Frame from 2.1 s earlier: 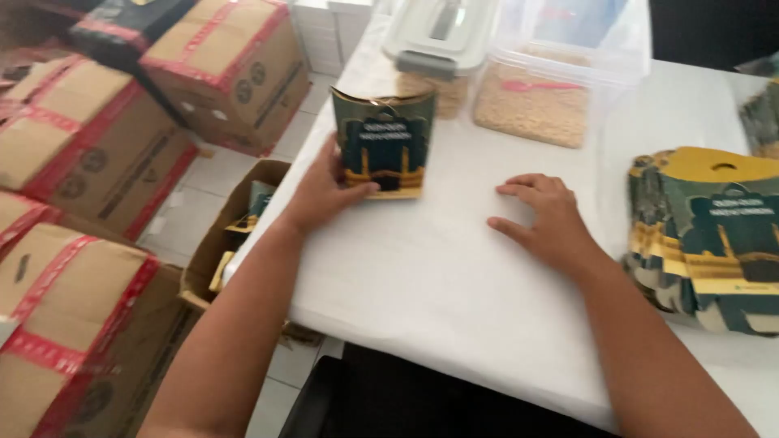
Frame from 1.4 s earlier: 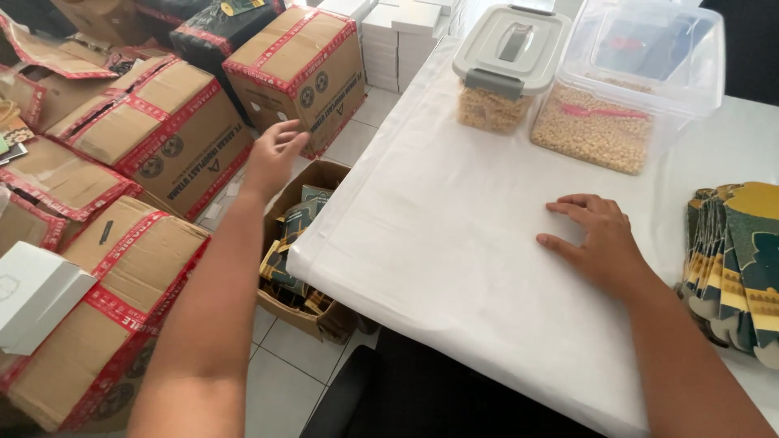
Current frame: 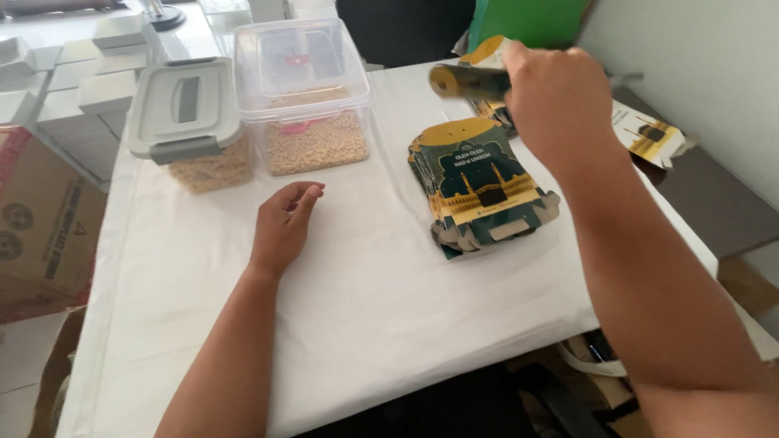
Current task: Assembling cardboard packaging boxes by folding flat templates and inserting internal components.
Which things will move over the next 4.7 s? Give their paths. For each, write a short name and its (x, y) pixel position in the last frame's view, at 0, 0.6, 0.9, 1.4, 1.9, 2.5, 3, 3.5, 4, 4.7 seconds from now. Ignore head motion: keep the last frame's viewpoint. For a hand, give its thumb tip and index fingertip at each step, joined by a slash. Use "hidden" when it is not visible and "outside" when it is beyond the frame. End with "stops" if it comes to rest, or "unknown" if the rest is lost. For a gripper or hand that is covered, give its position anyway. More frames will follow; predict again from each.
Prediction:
green and gold cardboard gift box: (497, 83) (264, 155) (272, 160) (280, 173) (295, 176) (299, 186) (295, 187) (298, 178) (298, 179) (283, 173)
left hand: (315, 189)/(323, 194) (254, 167)/(254, 167) (279, 178)/(268, 167) (324, 204)/(254, 152) (343, 220)/(251, 179) (288, 202)/(304, 189) (274, 188)/(285, 154) (323, 219)/(330, 195) (316, 214)/(308, 194) (305, 216)/(284, 179)
right hand: (525, 74)/(523, 80) (356, 170)/(358, 131) (325, 196)/(348, 135) (337, 199)/(318, 159) (343, 192)/(334, 160) (344, 196)/(327, 180) (356, 203)/(363, 158) (342, 217)/(354, 181) (337, 210)/(336, 200) (321, 236)/(343, 195)

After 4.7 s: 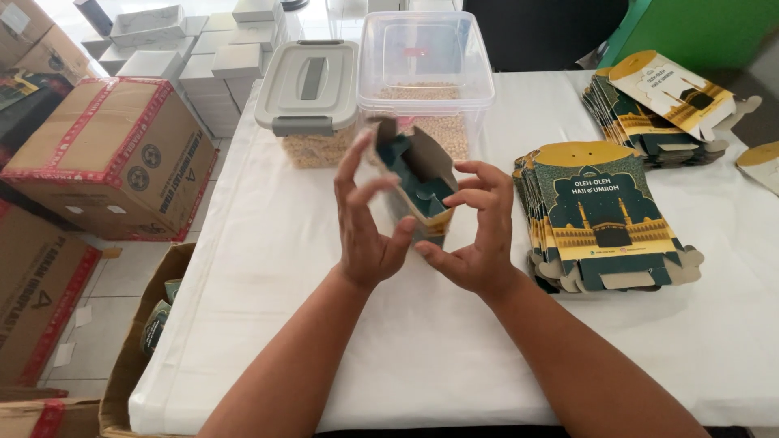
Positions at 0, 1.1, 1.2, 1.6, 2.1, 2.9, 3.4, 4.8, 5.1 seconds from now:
green and gold cardboard gift box: (416, 180) (435, 183) (429, 183) (426, 183) (422, 179) (429, 173) (434, 183) (415, 184) (415, 187)
left hand: (410, 220)/(396, 178) (426, 227)/(431, 194) (421, 221)/(426, 192) (420, 217)/(410, 203) (422, 225)/(417, 216) (409, 198)/(390, 177) (417, 201)/(419, 185) (405, 195)/(419, 177) (416, 201)/(425, 183)
right hand: (418, 243)/(448, 204) (441, 222)/(440, 212) (440, 220)/(440, 213) (432, 217)/(439, 211) (426, 222)/(433, 213) (478, 241)/(481, 176) (433, 200)/(446, 189) (446, 193)/(430, 168) (436, 198)/(425, 177)

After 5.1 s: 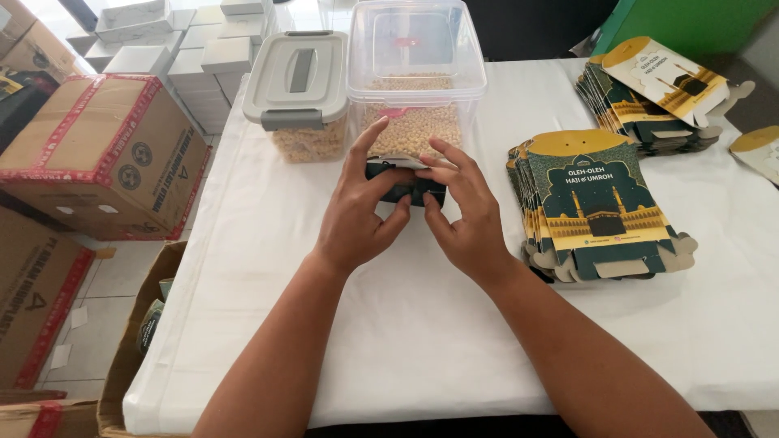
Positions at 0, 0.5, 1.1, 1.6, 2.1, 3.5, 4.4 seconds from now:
green and gold cardboard gift box: (407, 180) (406, 181) (396, 168) (408, 162) (404, 163) (405, 161) (433, 183)
left hand: (407, 194)/(416, 175) (414, 203)/(425, 181) (400, 177)/(399, 173) (388, 171)/(376, 152) (380, 172)/(371, 152) (431, 213)/(391, 140) (433, 229)/(421, 191)
right hand: (428, 191)/(416, 169) (426, 188)/(428, 187) (421, 192)/(426, 165) (443, 179)/(453, 148) (433, 186)/(451, 151) (448, 231)/(429, 183) (433, 190)/(466, 148)

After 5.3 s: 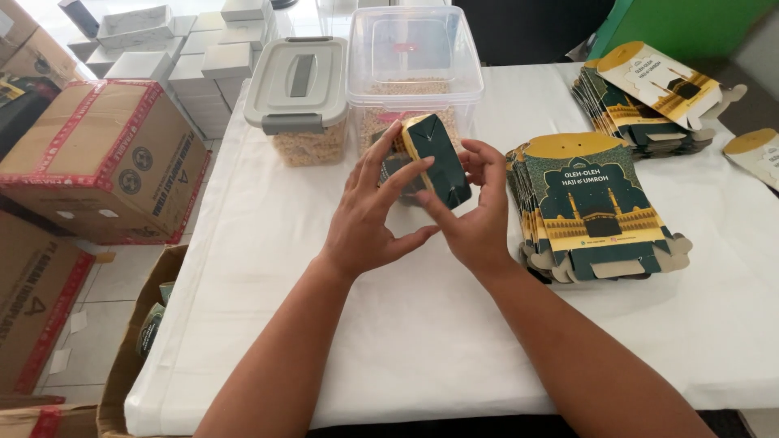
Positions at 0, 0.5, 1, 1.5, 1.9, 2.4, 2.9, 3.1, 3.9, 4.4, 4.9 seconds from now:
green and gold cardboard gift box: (430, 162) (418, 186) (419, 196) (423, 190) (415, 132) (418, 190) (402, 176) (412, 183) (410, 184) (402, 190) (401, 186)
left hand: (442, 224)/(432, 162) (411, 203)/(398, 164) (419, 236)/(401, 185) (423, 210)/(400, 165) (356, 158)/(335, 132) (404, 176)/(390, 153) (425, 211)/(364, 127) (412, 204)/(397, 139) (441, 234)/(397, 139) (369, 171)/(386, 144) (388, 187)/(368, 162)
right hand: (420, 195)/(469, 142) (420, 208)/(455, 147) (423, 225)/(447, 178) (421, 207)/(481, 151) (443, 176)/(491, 131) (447, 169)/(457, 149) (462, 168)/(453, 148) (470, 175)/(463, 159) (456, 190)/(457, 178) (435, 182)/(436, 166) (421, 191)/(431, 166)

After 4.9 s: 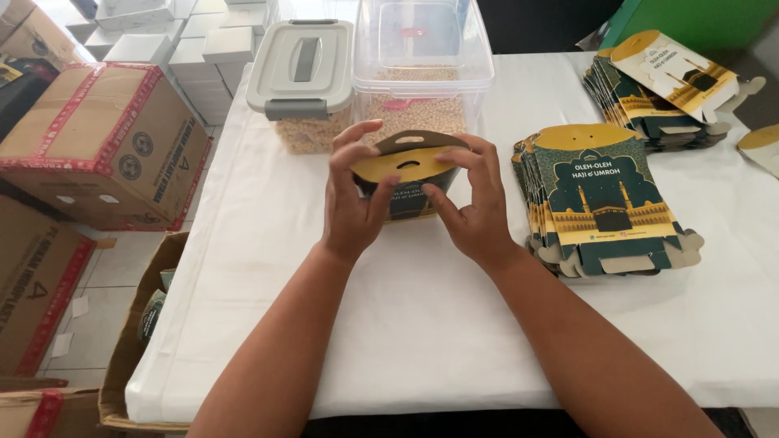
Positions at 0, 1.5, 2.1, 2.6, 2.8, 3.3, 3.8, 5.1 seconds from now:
green and gold cardboard gift box: (408, 175) (412, 185) (419, 187) (418, 178) (417, 167) (416, 158) (379, 185) hidden
left hand: (395, 177)/(375, 151) (409, 184)/(386, 178) (416, 185)/(394, 173) (385, 166)/(390, 135) (391, 173)/(358, 104) (400, 187)/(369, 122) (376, 236)/(333, 176) (360, 162)/(353, 145)
right hand: (428, 181)/(439, 156) (425, 189)/(447, 176) (472, 173)/(448, 165) (469, 162)/(468, 124) (456, 166)/(494, 112) (449, 169)/(460, 142) (393, 233)/(408, 196) (406, 227)/(405, 199)

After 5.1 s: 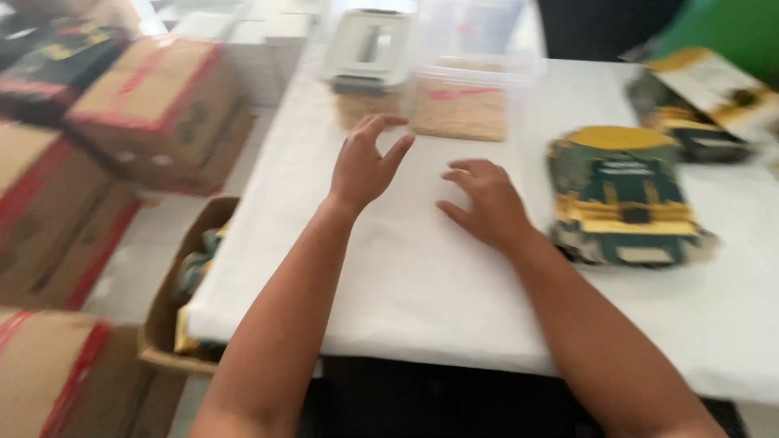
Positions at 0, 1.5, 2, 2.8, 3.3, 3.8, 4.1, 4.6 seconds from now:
green and gold cardboard gift box: (627, 195) (532, 122) (451, 139) (451, 148) (474, 157) (474, 167) (469, 169) (476, 166)
left hand: (412, 137)/(407, 122) (409, 142)/(453, 169) (427, 134)/(430, 131) (471, 184)/(403, 93) (491, 214)/(434, 128) (458, 180)/(467, 169) (451, 167)/(455, 161) (462, 162)/(479, 150)
right hand: (442, 203)/(445, 178) (556, 153)/(553, 125) (543, 141)/(543, 117) (488, 171)/(464, 133) (492, 178)/(503, 146) (491, 180)/(474, 167) (510, 174)/(498, 162) (491, 206)/(535, 172)

